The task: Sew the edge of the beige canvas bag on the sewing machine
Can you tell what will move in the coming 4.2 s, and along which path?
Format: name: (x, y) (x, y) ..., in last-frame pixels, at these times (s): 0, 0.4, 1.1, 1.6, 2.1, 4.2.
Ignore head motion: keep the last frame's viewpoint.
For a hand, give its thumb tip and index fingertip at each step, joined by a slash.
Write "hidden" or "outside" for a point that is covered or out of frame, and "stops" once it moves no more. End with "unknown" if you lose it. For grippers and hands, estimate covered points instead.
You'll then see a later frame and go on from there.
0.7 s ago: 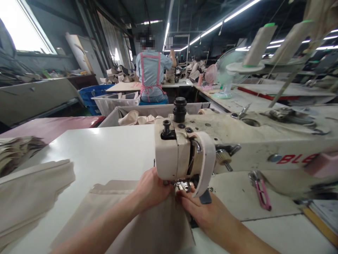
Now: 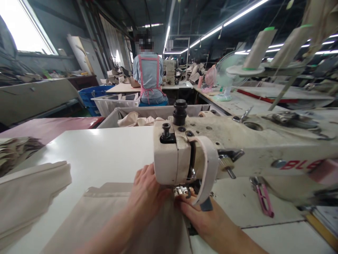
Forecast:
beige canvas bag: (121, 222) (118, 234) (116, 243) (119, 242) (119, 244) (143, 237)
left hand: (167, 192)/(169, 186) outside/(170, 227) (171, 247)/(174, 237) outside outside (163, 224)/(177, 209)
right hand: (181, 205)/(173, 211) (183, 235)/(178, 214) (181, 239)/(174, 224) outside outside unknown

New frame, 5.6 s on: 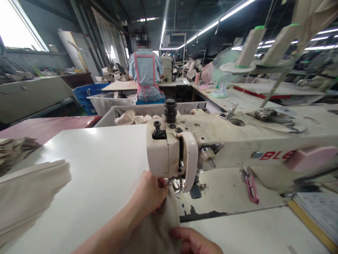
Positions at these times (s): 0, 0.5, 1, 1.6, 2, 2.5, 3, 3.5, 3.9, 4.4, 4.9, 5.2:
beige canvas bag: (152, 226) (147, 214) (143, 196) (141, 171) (142, 160) (124, 207) (124, 205) (126, 204) (125, 205) (124, 202) (120, 207) (120, 210)
left hand: (165, 187)/(166, 194) (160, 233)/(163, 242) (168, 244)/(171, 240) (162, 202)/(173, 201) (156, 178)/(158, 183) (162, 215)/(176, 203) (174, 197)/(175, 203) (176, 196)/(178, 200) (176, 196)/(177, 203) (173, 198)/(170, 203) (168, 192)/(167, 199) (167, 190)/(166, 197)

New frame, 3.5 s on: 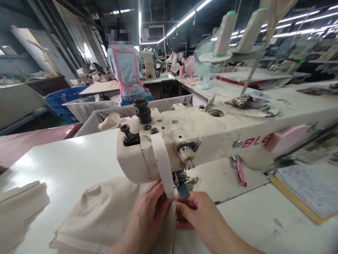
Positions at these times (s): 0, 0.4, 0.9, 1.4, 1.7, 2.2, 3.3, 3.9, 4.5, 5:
beige canvas bag: (114, 219) (113, 220) (112, 217) (109, 223) (109, 226) (110, 224) (103, 237) (104, 235) (106, 221) (109, 208)
left hand: (169, 196)/(171, 200) (169, 197)/(171, 203) (166, 199)/(163, 205) (161, 194)/(160, 201) (160, 192)/(158, 200) (156, 190)/(158, 195) (160, 232)/(166, 209) (165, 227)/(173, 211) (164, 210)/(172, 208) (157, 198)/(164, 200)
right hand: (168, 205)/(164, 207) (168, 202)/(169, 211) (169, 204)/(170, 211) (177, 218)/(165, 202) (177, 222)/(163, 204) (180, 220)/(159, 199) (183, 219)/(166, 205) (186, 243)/(165, 226) (180, 220)/(163, 217) (188, 213)/(166, 204)

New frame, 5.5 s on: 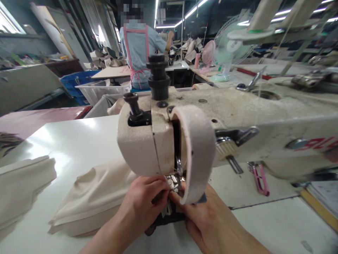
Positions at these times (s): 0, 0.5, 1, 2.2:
beige canvas bag: (106, 196) (111, 190) (111, 184) (109, 188)
left hand: (165, 188)/(166, 200) (165, 190)/(172, 197) (162, 185)/(164, 196) (162, 186)/(166, 194)
right hand: (193, 216)/(173, 205) (193, 212)/(172, 201) (193, 208)/(169, 185) (193, 198)/(170, 185)

